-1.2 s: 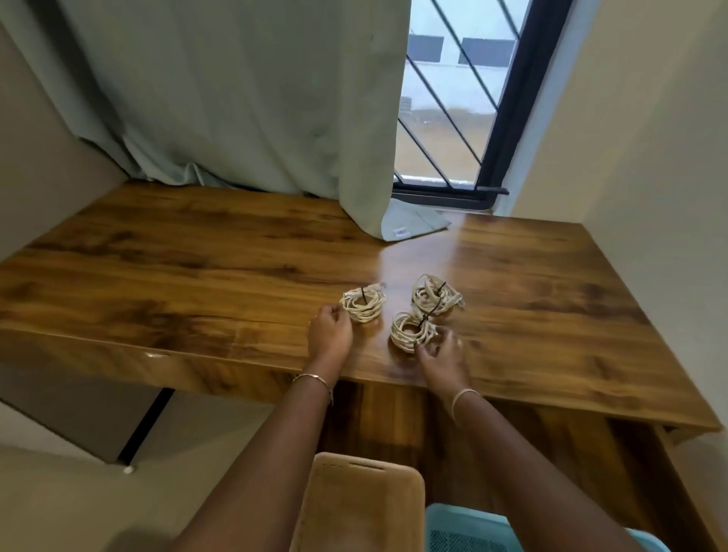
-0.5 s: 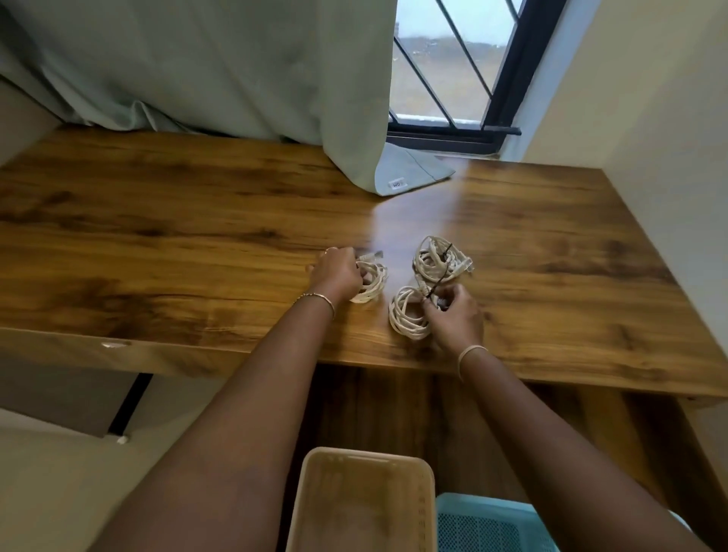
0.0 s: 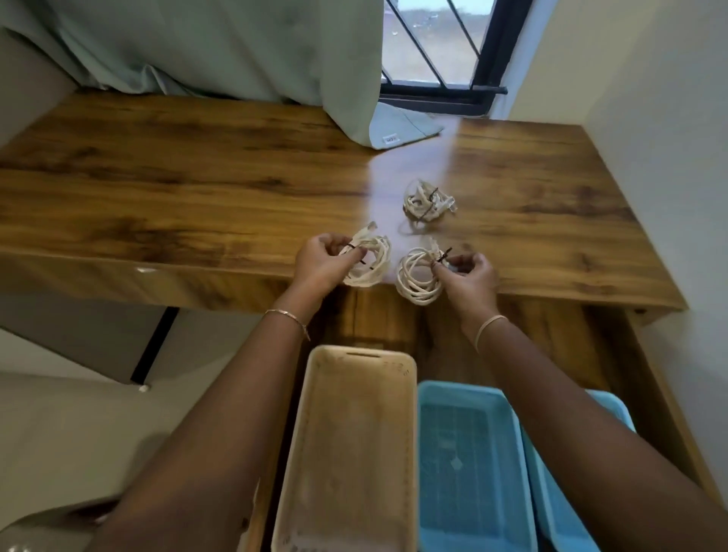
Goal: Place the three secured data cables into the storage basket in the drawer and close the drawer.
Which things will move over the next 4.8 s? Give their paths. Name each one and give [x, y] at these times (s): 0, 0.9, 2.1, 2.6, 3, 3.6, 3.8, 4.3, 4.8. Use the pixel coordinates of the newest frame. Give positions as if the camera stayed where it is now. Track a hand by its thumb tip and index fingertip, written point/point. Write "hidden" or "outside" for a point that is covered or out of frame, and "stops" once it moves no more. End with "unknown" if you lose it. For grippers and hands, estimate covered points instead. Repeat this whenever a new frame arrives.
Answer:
coiled white data cable: [366, 258] [359, 481] hidden hidden [350, 467] stops
coiled white data cable: [420, 274] [450, 480] hidden hidden [451, 474] stops
bundled off-white data cable: [427, 203] [427, 203] [424, 200] [418, 202] [454, 211] [620, 455] [626, 494] [586, 490] outside
left hand: [366, 249]/[354, 243] [357, 474]/[350, 457] [410, 252]/[405, 240] [413, 252]/[408, 234] [429, 258]/[431, 240] [505, 452]/[492, 423] [517, 517]/[503, 481] outside outside
right hand: [431, 263]/[449, 262] [459, 468]/[469, 454] [414, 220]/[449, 189] [421, 215]/[422, 201] [456, 232]/[460, 220] [624, 483]/[625, 455] [628, 523]/[626, 489] [584, 516]/[586, 472] outside

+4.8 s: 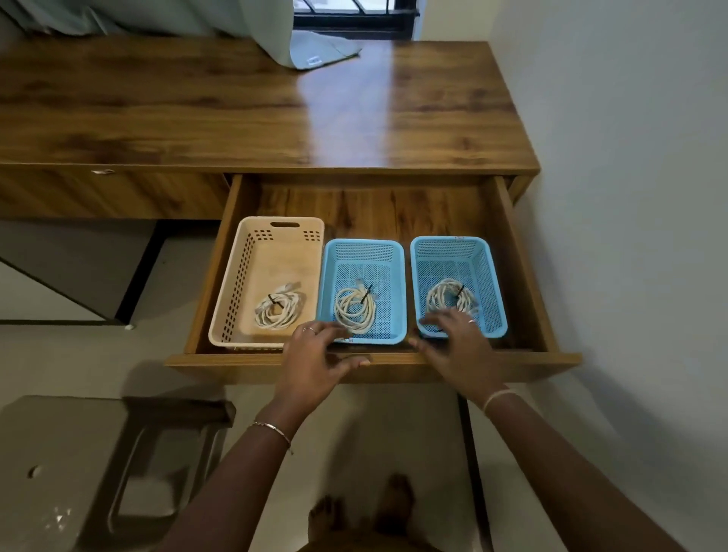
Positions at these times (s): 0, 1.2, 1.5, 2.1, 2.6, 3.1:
wooden desk drawer: [373, 296] [375, 246] [373, 226] [369, 198] [358, 190] [356, 186]
left hand: [368, 358]/[349, 333] [313, 257]/[320, 245] [315, 223]/[325, 182] [323, 174]/[323, 139] [308, 185]/[321, 157] [311, 178]/[323, 150]
right hand: [413, 342]/[420, 325] [375, 262]/[375, 262] [377, 229]/[365, 208] [377, 187]/[366, 157] [377, 181]/[368, 159] [374, 181]/[368, 159]

